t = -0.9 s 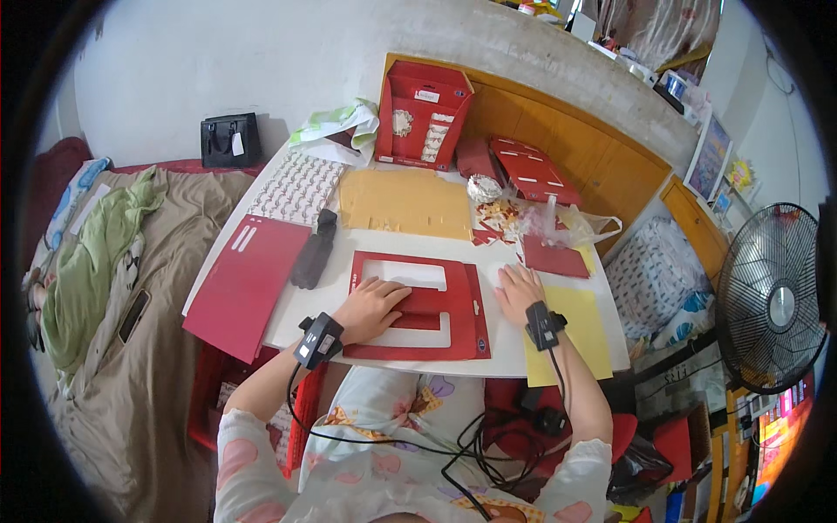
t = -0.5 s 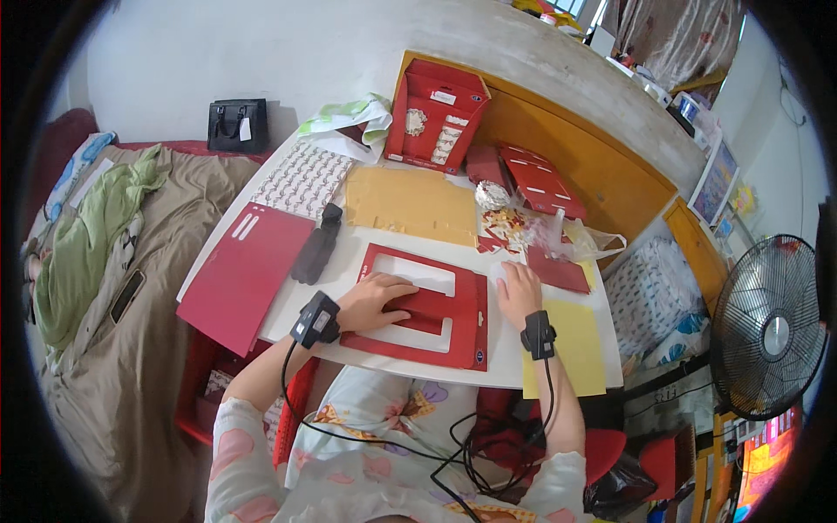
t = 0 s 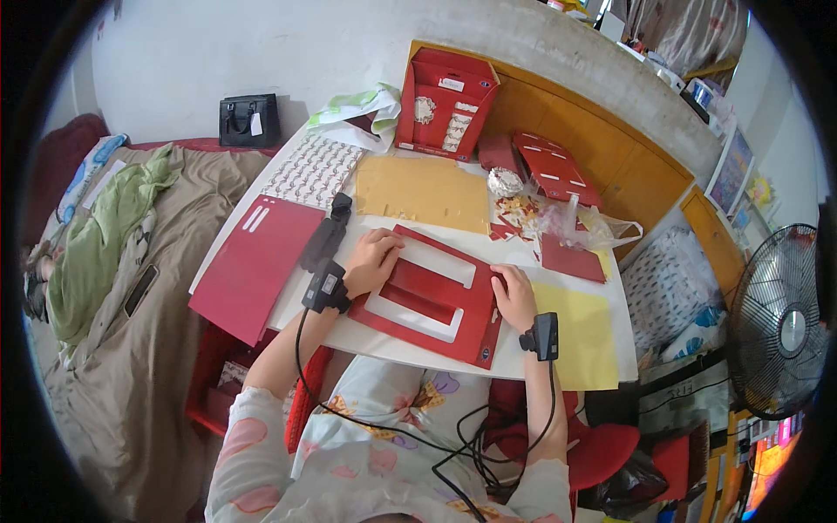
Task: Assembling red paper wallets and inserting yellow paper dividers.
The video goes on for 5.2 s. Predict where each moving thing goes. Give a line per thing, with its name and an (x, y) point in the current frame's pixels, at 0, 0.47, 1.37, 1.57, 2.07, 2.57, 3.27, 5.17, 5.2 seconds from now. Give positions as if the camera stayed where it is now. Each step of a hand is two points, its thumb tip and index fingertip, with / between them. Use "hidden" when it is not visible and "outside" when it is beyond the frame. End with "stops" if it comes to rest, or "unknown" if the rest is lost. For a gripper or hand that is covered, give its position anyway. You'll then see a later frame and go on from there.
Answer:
left hand: (395, 251)/(400, 248) (393, 251)/(397, 248) (411, 289)/(417, 274) (415, 299)/(425, 271) (415, 299)/(436, 274) (420, 299)/(439, 274) (418, 296)/(435, 275) (426, 305)/(442, 288) (431, 309)/(447, 289)
right hand: (495, 279)/(495, 269) (493, 277)/(493, 268) (455, 306)/(458, 291) (452, 306)/(458, 287) (453, 309)/(452, 280) (455, 310)/(454, 273) (447, 306)/(439, 262) (421, 341)/(424, 330) (421, 341)/(423, 330)

